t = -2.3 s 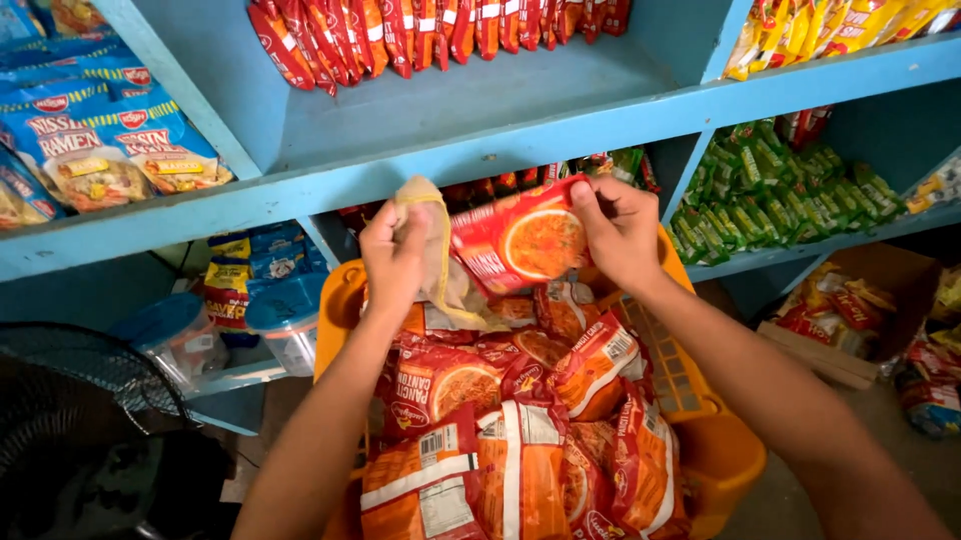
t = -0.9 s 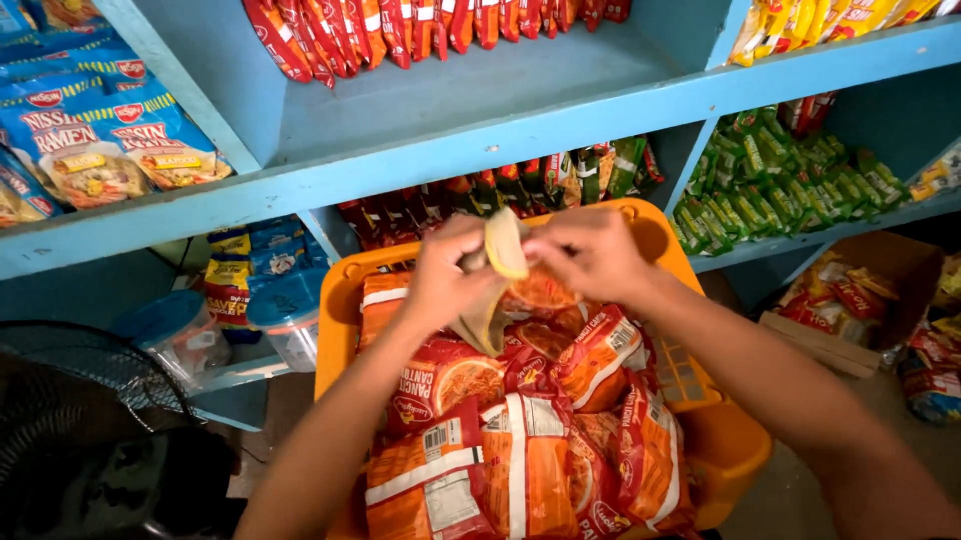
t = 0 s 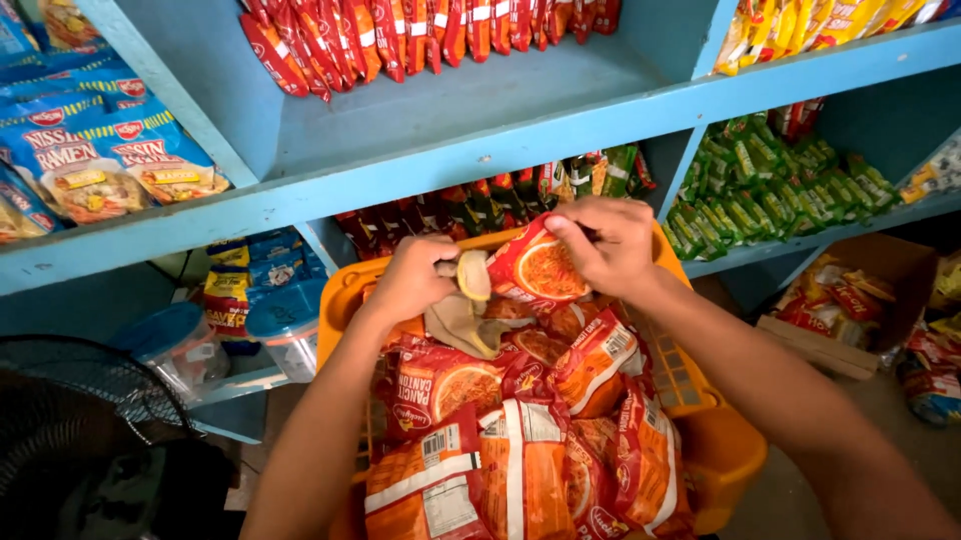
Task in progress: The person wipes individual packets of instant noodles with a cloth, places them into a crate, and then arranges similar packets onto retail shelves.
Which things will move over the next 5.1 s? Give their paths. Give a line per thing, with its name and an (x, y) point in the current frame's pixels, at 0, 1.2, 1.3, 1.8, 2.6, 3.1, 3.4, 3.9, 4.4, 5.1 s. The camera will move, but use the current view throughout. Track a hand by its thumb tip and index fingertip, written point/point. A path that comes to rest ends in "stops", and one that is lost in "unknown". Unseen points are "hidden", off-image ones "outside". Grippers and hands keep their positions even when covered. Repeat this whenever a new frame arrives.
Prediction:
beige cloth with yellow trim: (464, 305) (490, 303) (486, 307) (469, 298) (477, 300) (475, 305) (471, 308) (481, 304) (491, 308) (463, 305)
red Pancit Canton noodle packet: (538, 262) (554, 270) (551, 273) (536, 247) (521, 302) (531, 290) (521, 298) (524, 311) (527, 312) (523, 278)
left hand: (456, 281)/(459, 261) (489, 290)/(503, 278) (480, 290)/(493, 278) (462, 277)/(479, 257) (473, 276)/(469, 267) (479, 289)/(477, 273) (472, 288)/(471, 274) (475, 294)/(481, 280) (481, 301)/(480, 289) (461, 278)/(464, 247)
right hand: (552, 216)/(554, 216) (549, 226)/(553, 225) (550, 223)/(554, 223) (567, 196)/(566, 196) (499, 292)/(501, 273) (514, 260)/(514, 255) (511, 260)/(512, 254) (513, 282)/(506, 270) (518, 286)/(505, 276) (529, 244)/(529, 235)

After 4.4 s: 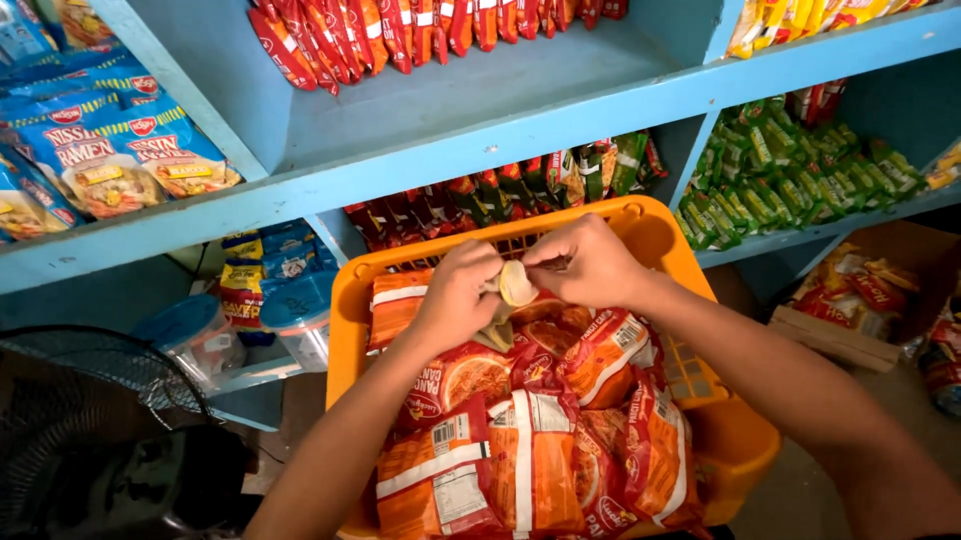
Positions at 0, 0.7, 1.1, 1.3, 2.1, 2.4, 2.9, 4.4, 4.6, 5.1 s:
beige cloth with yellow trim: (508, 297) (479, 294) (491, 292) (479, 297) (488, 289) (492, 292) (490, 294) (464, 283) (453, 274) (494, 287)
red Pancit Canton noodle packet: (544, 300) (540, 266) (539, 280) (542, 260) (531, 285) (535, 289) (528, 285) (528, 238) (509, 236) (526, 288)
left hand: (497, 290)/(496, 277) (477, 267)/(480, 235) (487, 267)/(491, 255) (464, 257)/(468, 245) (490, 263)/(480, 243) (494, 275)/(484, 265) (490, 275)/(479, 267) (469, 261)/(471, 251) (450, 240)/(449, 232) (479, 277)/(484, 255)
right hand: (534, 274)/(521, 264) (545, 231)/(545, 222) (532, 246)/(530, 238) (551, 216)/(550, 209) (522, 265)/(524, 255) (523, 256)/(523, 249) (511, 270)/(519, 252) (571, 185)/(565, 195) (562, 195)/(557, 190) (524, 269)/(518, 255)

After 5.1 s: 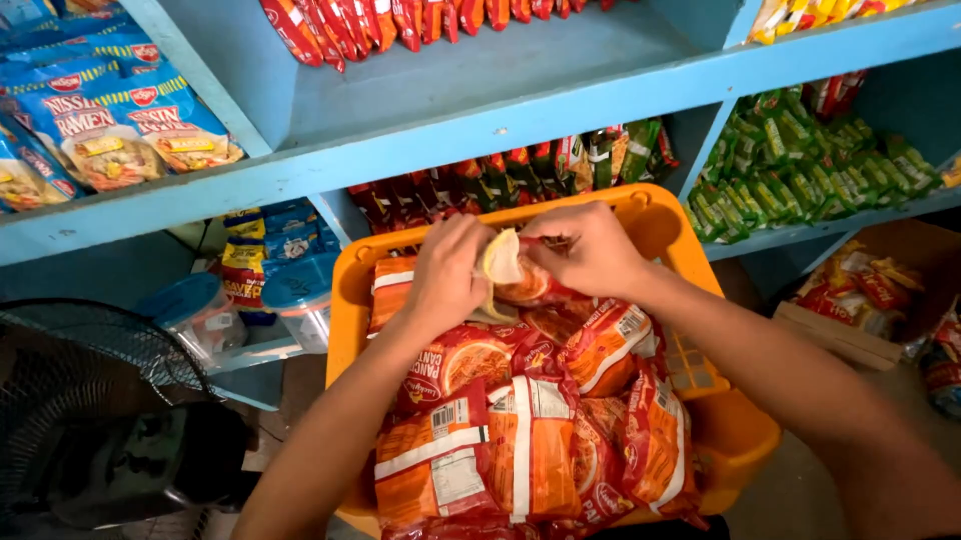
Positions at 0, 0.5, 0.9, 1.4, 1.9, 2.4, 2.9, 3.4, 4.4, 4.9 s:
beige cloth with yellow trim: (497, 273) (482, 272) (453, 255) (506, 271) (468, 250) (517, 281) (515, 283) (514, 281) (512, 280) (494, 278)
red Pancit Canton noodle packet: (530, 274) (532, 264) (540, 247) (546, 282) (533, 275) (563, 309) (566, 305) (564, 300) (549, 285) (538, 271)
left hand: (482, 262)/(488, 240) (494, 259)/(485, 247) (437, 215)/(431, 219) (524, 277)/(524, 229) (456, 224)/(455, 205) (499, 269)/(510, 243) (508, 277)/(497, 262) (501, 263)/(508, 238) (498, 271)/(501, 247) (475, 258)/(471, 243)
right hand: (529, 255)/(522, 241) (535, 226)/(539, 230) (555, 199)/(556, 201) (535, 259)/(537, 255) (527, 251)/(530, 249) (540, 273)/(530, 260) (541, 253)/(534, 247) (537, 251)/(529, 243) (529, 261)/(522, 249) (535, 235)/(535, 229)

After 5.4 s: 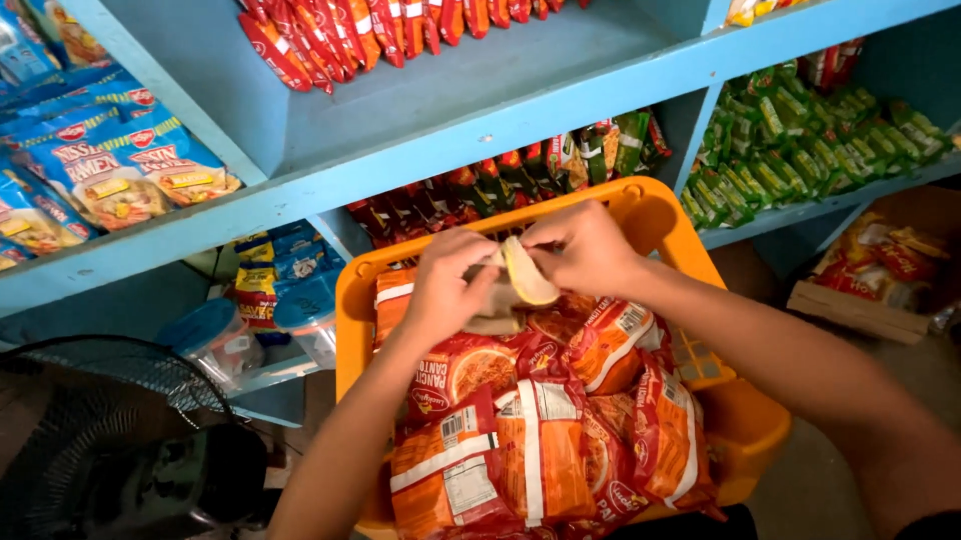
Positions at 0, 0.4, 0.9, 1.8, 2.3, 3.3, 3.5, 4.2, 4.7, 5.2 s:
beige cloth with yellow trim: (508, 285) (496, 282) (491, 284) (481, 281) (460, 282) (426, 271) (420, 259) (487, 244) (491, 241) (486, 260)
red Pancit Canton noodle packet: (556, 294) (544, 275) (537, 264) (540, 264) (496, 249) (510, 219) (525, 199) (525, 212) (515, 217) (508, 256)
left hand: (493, 267)/(493, 249) (482, 261)/(480, 250) (482, 262)/(480, 255) (479, 271)/(463, 258) (447, 244)/(439, 244) (350, 227)/(370, 207) (340, 226)/(373, 202) (517, 266)/(472, 200) (546, 281)/(494, 209) (510, 267)/(487, 214)
right hand: (527, 251)/(521, 241) (532, 240)/(530, 233) (534, 233)/(535, 226) (534, 231)/(537, 224) (529, 273)/(515, 212) (548, 201)/(525, 200) (564, 177)/(529, 192) (539, 216)/(497, 227) (522, 258)/(506, 264) (514, 272)/(492, 247)

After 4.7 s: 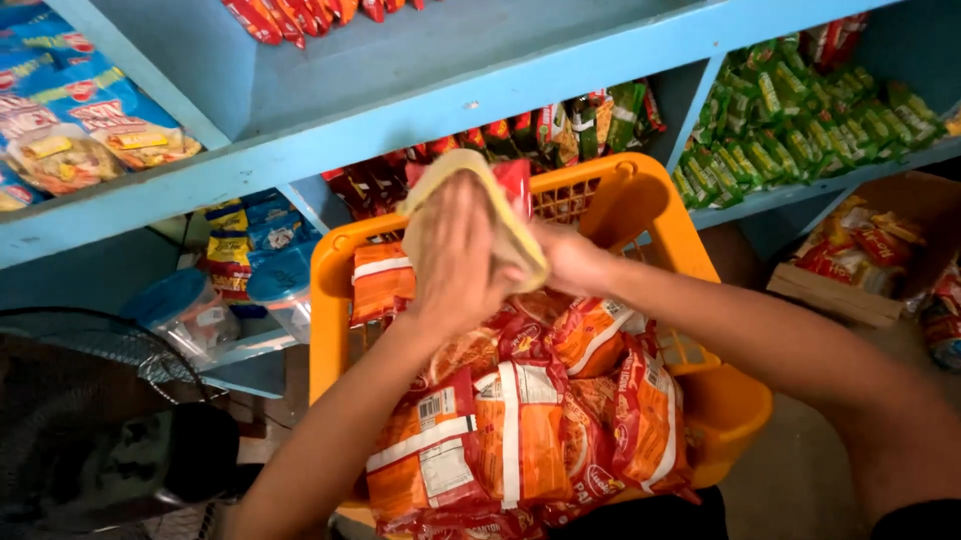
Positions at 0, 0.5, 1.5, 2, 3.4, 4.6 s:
beige cloth with yellow trim: (473, 218) (466, 239) (491, 265) (493, 265) (512, 287) (483, 270)
red Pancit Canton noodle packet: (500, 192) (491, 234) (520, 255) (531, 234) (543, 241) (531, 229)
left hand: (531, 262)/(477, 182) (493, 247)/(468, 189) (467, 252)/(472, 232) (465, 244)/(467, 223) (507, 271)/(510, 237) (499, 274)/(496, 225)
right hand: (506, 236)/(490, 242) (497, 252)/(475, 224) (510, 223)/(509, 210) (539, 202)/(535, 196) (547, 192)/(546, 187) (551, 193)/(552, 187)

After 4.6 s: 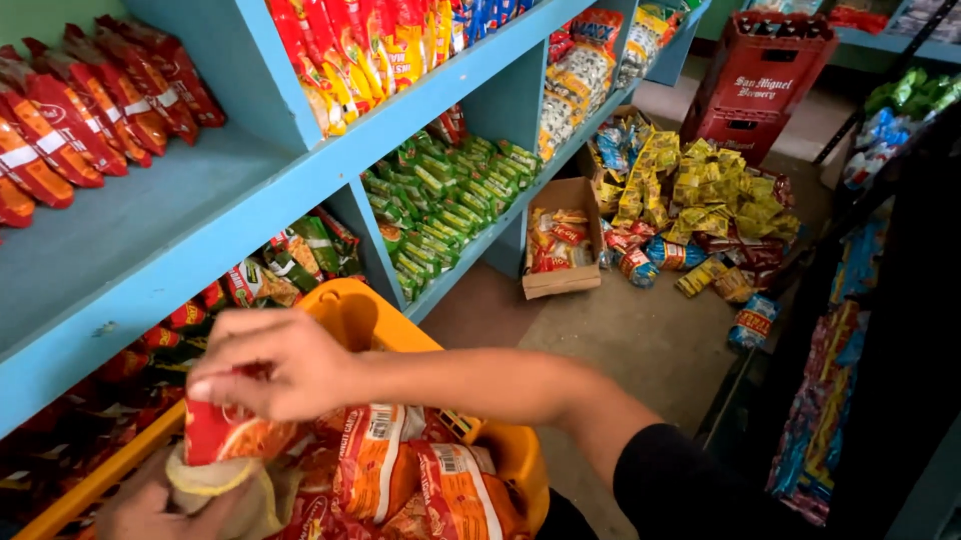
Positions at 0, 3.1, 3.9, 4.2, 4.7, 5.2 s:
beige cloth with yellow trim: (222, 489) (227, 442) (233, 449) (251, 449) (230, 446) (236, 445)
red Pancit Canton noodle packet: (237, 424) (204, 373) (233, 373) (226, 377) (208, 368) (213, 375)
left hand: (245, 479)/(212, 430) (186, 403)/(167, 371) (223, 451)/(174, 422) (255, 453)/(216, 421) (293, 469)/(222, 415) (291, 477)/(219, 415)
right hand: (203, 402)/(201, 397) (219, 334)/(221, 355) (228, 345)/(234, 368) (237, 331)/(233, 346) (230, 322)/(230, 339) (230, 322)/(226, 338)

